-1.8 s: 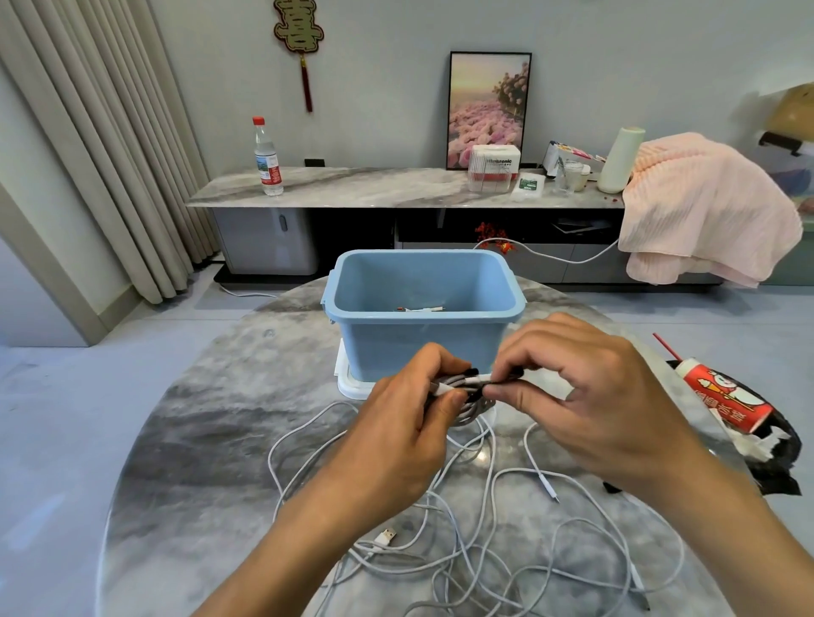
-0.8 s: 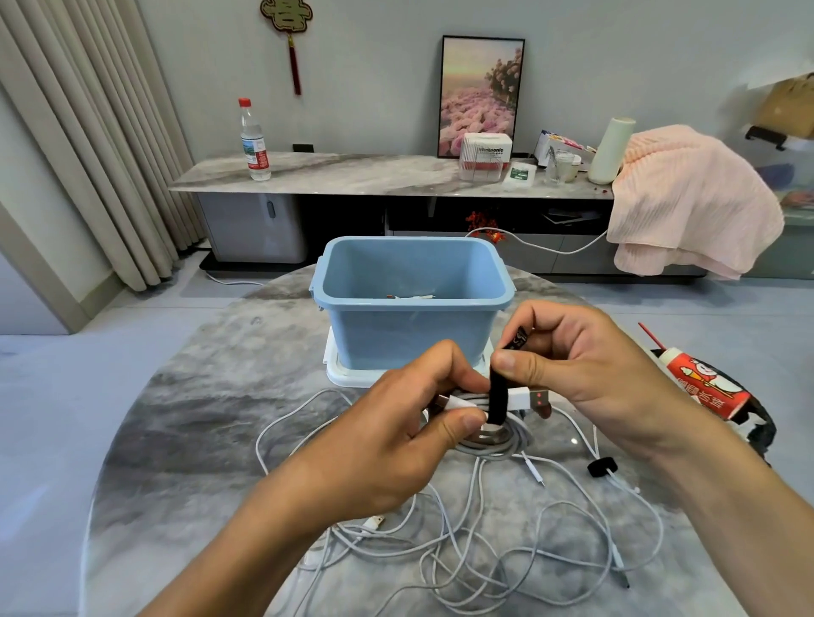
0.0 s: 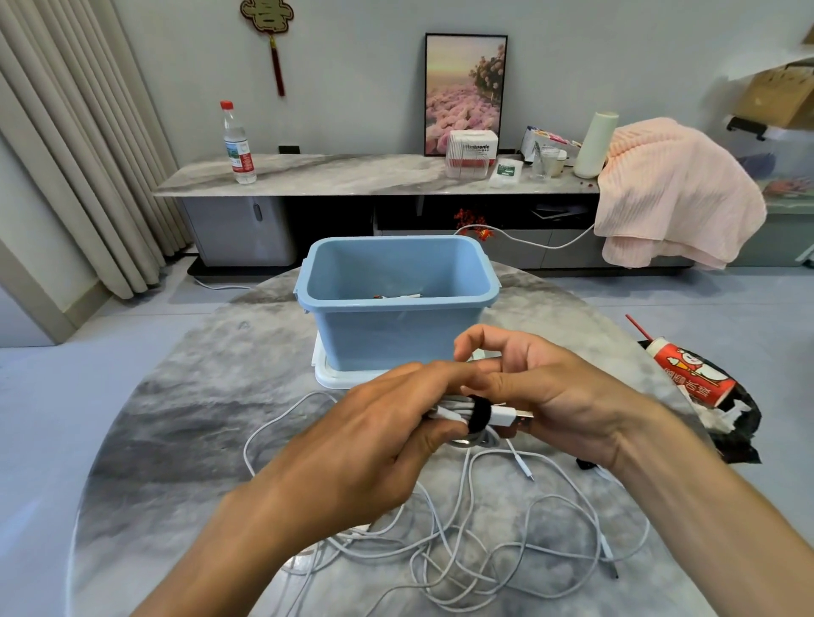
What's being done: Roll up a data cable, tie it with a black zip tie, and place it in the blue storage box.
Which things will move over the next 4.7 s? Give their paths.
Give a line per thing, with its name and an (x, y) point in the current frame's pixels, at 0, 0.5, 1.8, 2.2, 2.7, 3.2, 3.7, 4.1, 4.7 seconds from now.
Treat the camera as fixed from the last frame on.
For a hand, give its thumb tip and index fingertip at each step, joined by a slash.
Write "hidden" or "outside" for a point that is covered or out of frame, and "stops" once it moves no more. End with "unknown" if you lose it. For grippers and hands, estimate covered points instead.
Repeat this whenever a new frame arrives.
coiled white USB cable: (483, 422) (426, 371) (410, 386) (414, 394) (422, 387) (416, 353) hidden hidden hidden
black cable tie strap: (480, 413) (421, 346) (422, 350) (425, 356) (423, 354) (425, 316) hidden hidden hidden
white USB data cable: hidden hidden hidden hidden hidden hidden (392, 435) (385, 414) (357, 298)
left hand: (468, 419)/(489, 382) (416, 347)/(423, 331) (411, 352)/(425, 345) (413, 358)/(420, 350) (413, 359)/(419, 343) (348, 305)/(379, 329) (316, 296)/(343, 302) (305, 294)/(333, 302) (405, 352)/(391, 323)
right hand: (452, 397)/(458, 366) (479, 315)/(496, 323) (437, 362)/(435, 370) (426, 373)/(433, 373) (501, 296)/(463, 338) (448, 329)/(431, 334) (457, 347)/(447, 352) (404, 414)/(403, 391) (438, 274)/(410, 290)

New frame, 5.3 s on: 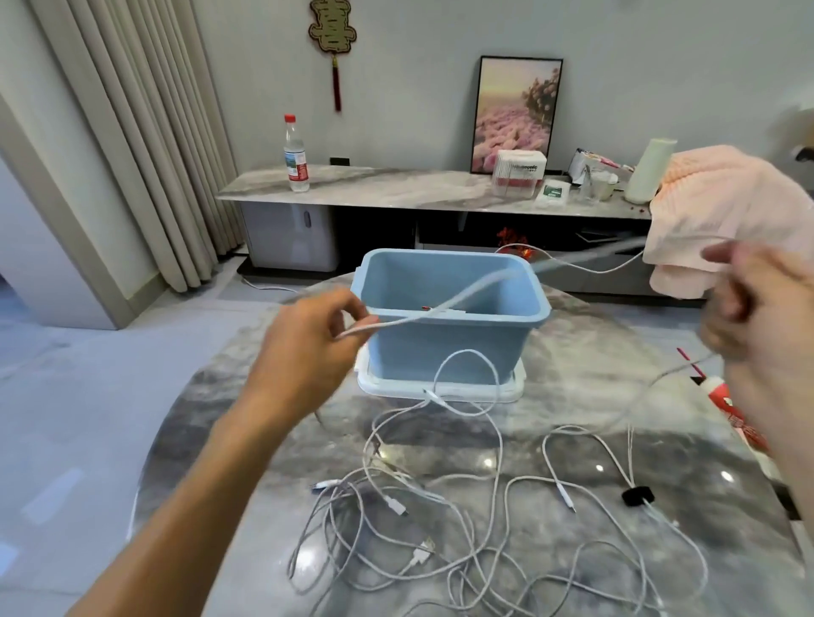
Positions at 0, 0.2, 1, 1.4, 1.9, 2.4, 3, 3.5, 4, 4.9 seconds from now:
white USB data cable: (490, 280) (498, 340) (513, 325) (496, 313) (503, 329) (462, 347) (505, 320) (429, 321) (439, 343) (411, 316)
left hand: (382, 320)/(368, 331) (408, 340)/(396, 344) (432, 355)/(409, 388) (428, 360)/(422, 392) (448, 354)/(431, 382) (452, 346)/(450, 391) (453, 353)/(468, 386) (386, 300)/(390, 293) (431, 334)/(445, 351) (417, 329)/(437, 326)
right hand: (722, 242)/(700, 254) (623, 346)/(614, 351) (650, 346)/(638, 351) (540, 308)/(534, 257) (563, 309)/(566, 313) (479, 379)/(446, 341) (559, 284)/(541, 280) (457, 366)/(458, 373) (459, 360)/(475, 384) (420, 388)/(447, 414)

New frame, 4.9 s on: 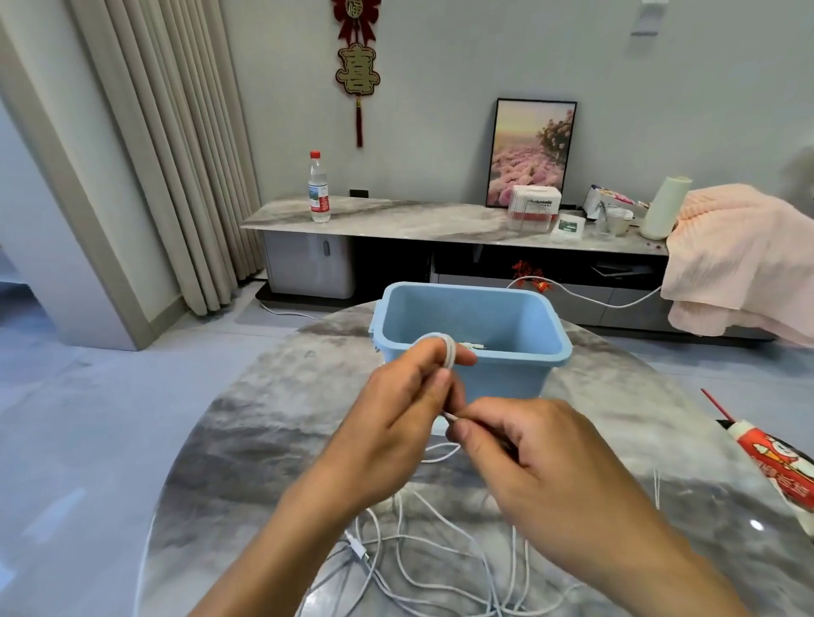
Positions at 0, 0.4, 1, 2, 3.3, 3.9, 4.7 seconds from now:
white USB data cable: (445, 363) (489, 406) (445, 378) (432, 355) (480, 443) (455, 386) (474, 381)
left hand: (446, 371)/(465, 369) (487, 394)/(501, 434) (449, 361)/(474, 358) (411, 338)/(439, 333) (496, 393)/(496, 483) (437, 367)/(444, 389) (478, 387)/(487, 414)
right hand: (450, 433)/(477, 461) (506, 383)/(505, 401) (451, 450)/(445, 479) (475, 412)/(470, 425) (495, 427)/(499, 428) (524, 381)/(502, 403) (506, 422)/(518, 423)

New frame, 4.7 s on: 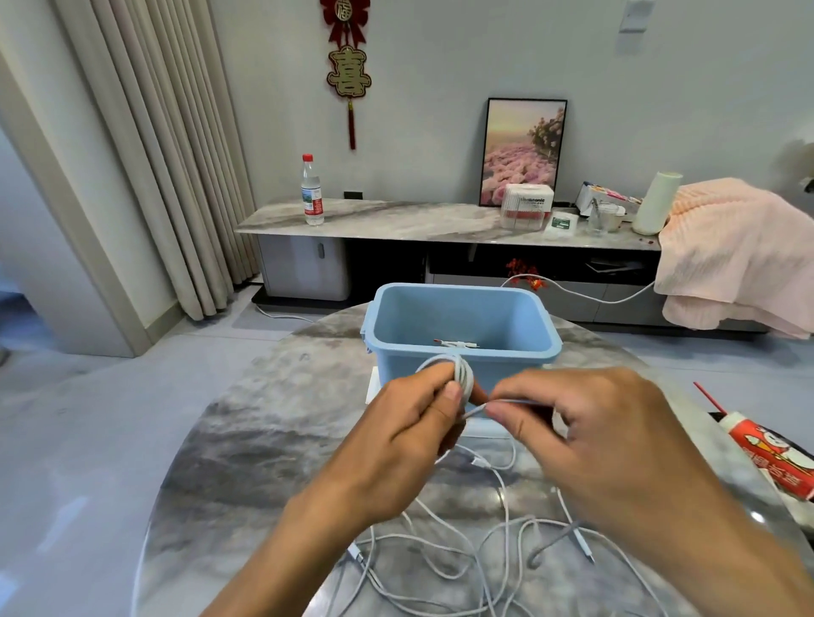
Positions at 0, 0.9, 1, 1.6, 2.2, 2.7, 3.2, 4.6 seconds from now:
white USB data cable: (455, 379) (365, 352) (370, 347) (462, 401) (376, 348) (447, 377) (471, 418) (418, 367)
left hand: (460, 385)/(470, 412) (345, 321)/(365, 311) (368, 323)/(387, 320) (457, 383)/(478, 436) (355, 323)/(376, 316) (460, 383)/(464, 412) (459, 398)/(460, 449) (395, 353)/(410, 384)
right hand: (485, 419)/(498, 419) (412, 447)/(412, 466) (409, 448)/(415, 457) (502, 379)/(491, 393) (427, 439)/(405, 421) (460, 439)/(482, 436) (511, 393)/(527, 399) (487, 378)/(482, 408)

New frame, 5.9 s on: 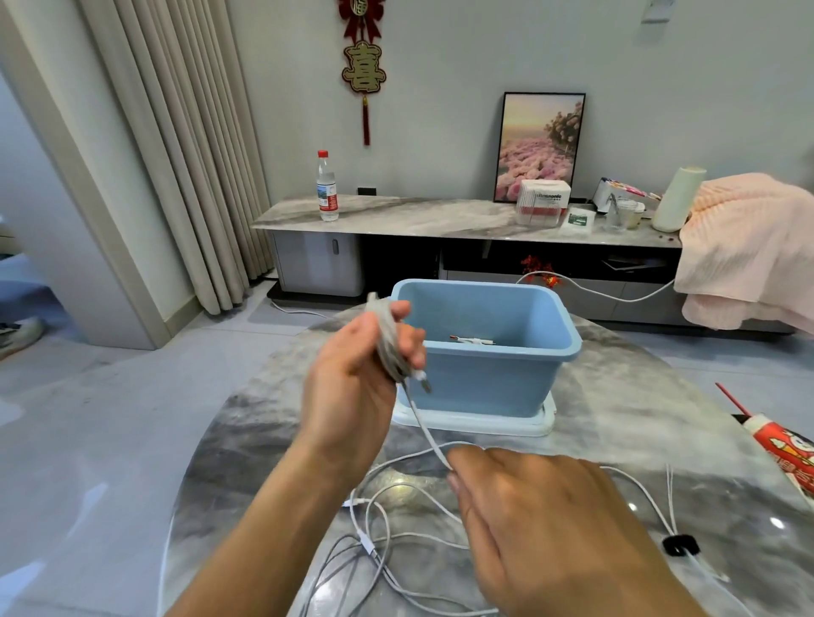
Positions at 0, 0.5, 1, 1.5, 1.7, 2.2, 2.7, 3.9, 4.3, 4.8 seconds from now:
white USB data cable: (390, 343) (492, 410) (406, 366) (462, 391) (464, 404) (491, 455) (504, 469) (540, 451) (540, 440) (549, 448)
left hand: (390, 319)/(421, 321) (494, 386)/(489, 440) (384, 323)/(395, 336) (487, 375)/(489, 390) (490, 378)/(498, 400) (512, 392)/(547, 418) (464, 356)/(531, 446) (526, 406)/(554, 409) (555, 438)/(565, 401) (540, 423)/(558, 396)
right hand: (475, 569)/(483, 521) (541, 372)/(559, 382) (447, 449)/(450, 440) (462, 439)/(463, 438) (473, 434)/(479, 410) (480, 444)/(486, 403) (465, 440)/(454, 431) (555, 380)/(563, 416) (565, 376)/(567, 414) (562, 368)/(568, 406)

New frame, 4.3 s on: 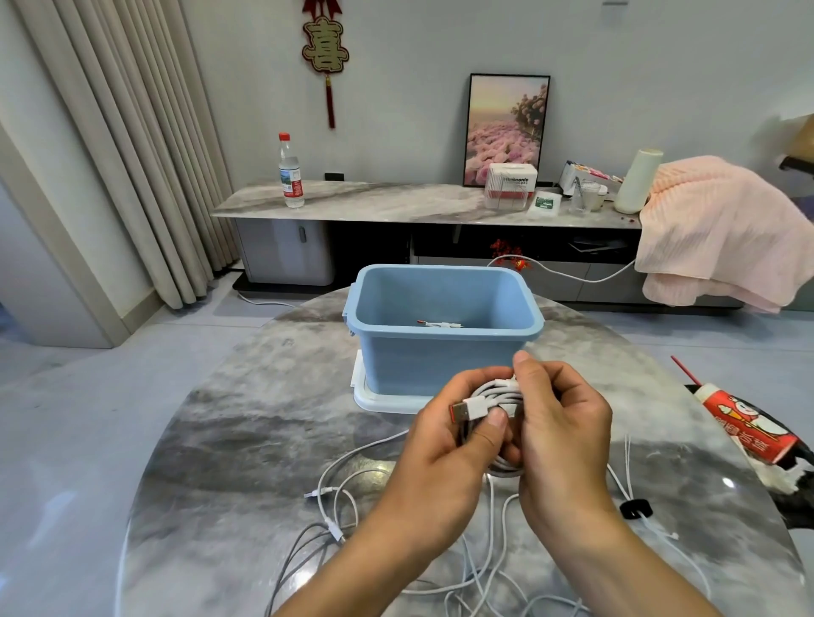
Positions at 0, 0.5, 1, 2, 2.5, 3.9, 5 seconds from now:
white USB data cable: (496, 417) (503, 425) (494, 430) (468, 414) (473, 414) (478, 405) (493, 421)
black cable tie strap: (635, 509) (635, 509) (635, 509) (635, 509) (619, 433) (486, 392) (510, 432)
left hand: (509, 414)/(520, 377) (493, 400)/(512, 373) (496, 412)/(529, 384) (457, 395)/(476, 366) (461, 397)/(482, 368) (474, 392)/(493, 362) (489, 413)/(508, 393)
right hand: (520, 353)/(522, 391) (517, 346)/(523, 383) (493, 357)/(493, 390) (654, 475)/(646, 476) (597, 426)/(603, 436) (487, 396)/(488, 398) (525, 385)/(526, 413)

